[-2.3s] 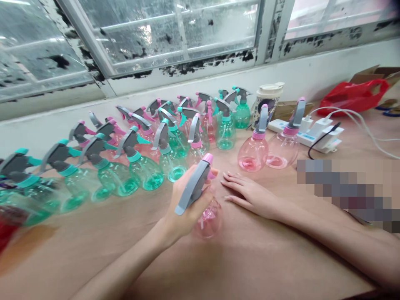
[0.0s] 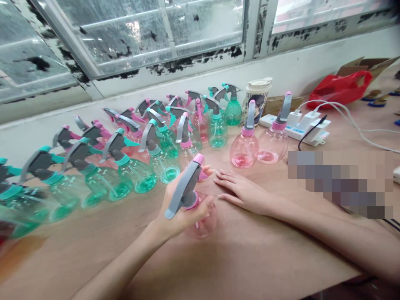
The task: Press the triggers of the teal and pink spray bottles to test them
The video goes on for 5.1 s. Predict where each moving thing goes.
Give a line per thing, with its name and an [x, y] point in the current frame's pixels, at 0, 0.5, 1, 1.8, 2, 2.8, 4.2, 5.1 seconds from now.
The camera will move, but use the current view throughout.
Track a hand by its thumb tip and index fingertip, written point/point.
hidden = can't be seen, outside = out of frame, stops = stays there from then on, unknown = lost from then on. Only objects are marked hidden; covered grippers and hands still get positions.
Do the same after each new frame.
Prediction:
pink spray bottle: [198, 204] [198, 206] [201, 202] [216, 151] [215, 147] stops
pink spray bottle: [246, 142] [246, 142] [246, 142] [246, 142] [246, 142] [249, 139] [148, 245] [139, 236]
left hand: [211, 195]/[213, 172] [209, 193]/[212, 172] [211, 196]/[200, 167] [189, 214]/[190, 201] [188, 214]/[190, 201] [193, 208]/[196, 200] [171, 201]/[178, 182] [173, 200]/[175, 200]
right hand: [219, 197]/[213, 182] [227, 214]/[207, 193] [198, 233]/[202, 188] [218, 166]/[221, 141] [219, 161]/[219, 136] [245, 142]/[252, 127] [204, 213]/[197, 193] [215, 207]/[208, 194]

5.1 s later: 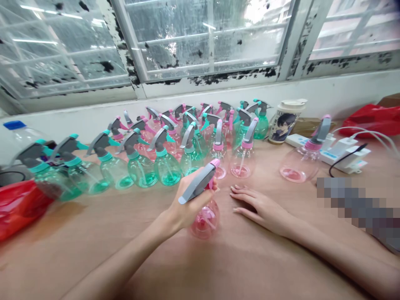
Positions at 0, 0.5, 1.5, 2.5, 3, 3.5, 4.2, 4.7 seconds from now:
left hand: [212, 191]/[213, 191] [209, 191]/[209, 188] [211, 190]/[211, 191] [212, 189]/[218, 182] [212, 189]/[212, 190] [211, 188]/[209, 189] [213, 189]/[216, 177] [214, 187]/[212, 187]

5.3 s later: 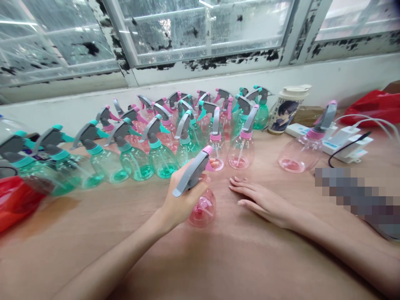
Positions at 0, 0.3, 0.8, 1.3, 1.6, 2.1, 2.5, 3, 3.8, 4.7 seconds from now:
pink spray bottle: [199, 194] [199, 193] [199, 194] [199, 196] [205, 197] [290, 189] [320, 153] [297, 131] [269, 141] [269, 141]
pink spray bottle: [304, 146] [304, 146] [304, 146] [304, 146] [304, 146] [304, 146] [304, 146] [304, 146] [304, 146] [281, 174]
left hand: [208, 178]/[203, 179] [207, 178]/[206, 177] [209, 177]/[205, 180] [207, 177]/[205, 183] [214, 176]/[214, 170] [286, 171]/[269, 151] [262, 183]/[252, 166] [247, 190]/[243, 180] [247, 187]/[240, 179] [265, 192]/[257, 169]
right hand: [238, 204]/[228, 189] [238, 204]/[228, 189] [237, 205]/[228, 188] [236, 213]/[228, 188] [232, 219]/[225, 188] [247, 215]/[252, 179] [275, 176]/[285, 151] [272, 152]/[277, 133] [306, 144]/[324, 129] [277, 192]/[288, 170]

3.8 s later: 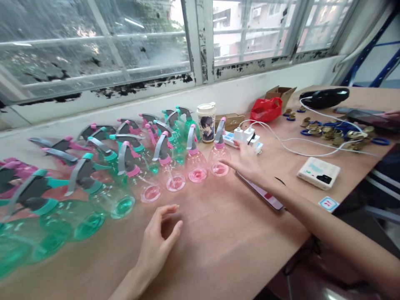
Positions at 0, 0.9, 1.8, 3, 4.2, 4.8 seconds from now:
pink spray bottle: [219, 153] [200, 198] [87, 290] [95, 279] hidden [96, 276]
left hand: [178, 221]/[175, 211] [184, 227]/[177, 203] [92, 269]/[105, 237] [99, 264]/[113, 236] unknown
right hand: [219, 160]/[230, 143] [195, 221]/[205, 192] [145, 259]/[142, 236] [168, 240]/[161, 221] stops

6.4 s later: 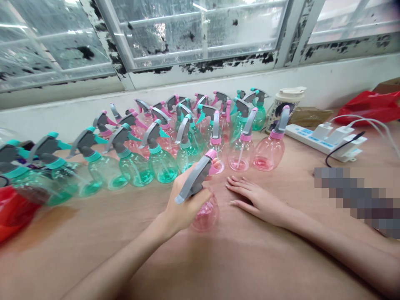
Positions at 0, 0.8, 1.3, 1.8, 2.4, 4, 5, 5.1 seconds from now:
pink spray bottle: [202, 199] [200, 199] [203, 199] [202, 199] [200, 200] [266, 184] [281, 144] [282, 147]
left hand: [208, 188]/[210, 183] [208, 188]/[212, 180] [209, 188]/[212, 179] [209, 188]/[212, 178] [208, 187]/[204, 187] [328, 198]/[307, 165] [283, 217]/[289, 200] [282, 219]/[290, 203]
right hand: [232, 204]/[224, 186] [233, 204]/[224, 187] [233, 204]/[224, 186] [233, 204]/[224, 186] [233, 204]/[224, 186] [296, 215]/[295, 183] [294, 152]/[300, 132] [312, 153]/[314, 142]

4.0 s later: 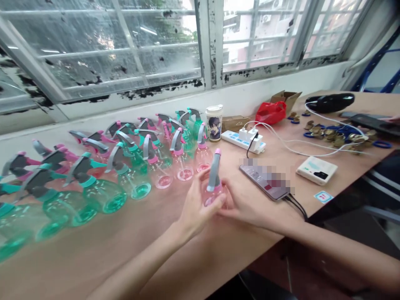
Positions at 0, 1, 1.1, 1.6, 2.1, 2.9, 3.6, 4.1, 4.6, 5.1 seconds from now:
pink spray bottle: [214, 188] [225, 150] [226, 153] stops
teal spray bottle: outside outside outside outside outside outside outside outside [114, 247] [139, 235]
left hand: [223, 195]/[212, 172] [217, 215]/[219, 200] [216, 217]/[220, 202] [206, 239]/[212, 222] [150, 263]/[152, 242] outside outside outside [133, 258]/[111, 231] [144, 231]/[137, 200]
right hand: [213, 212]/[212, 187] [222, 159]/[224, 142] [230, 158]/[233, 148] [258, 191]/[255, 184] [227, 201]/[225, 193] outside/[64, 295] outside outside [119, 279]/[107, 237] [146, 271]/[140, 219]

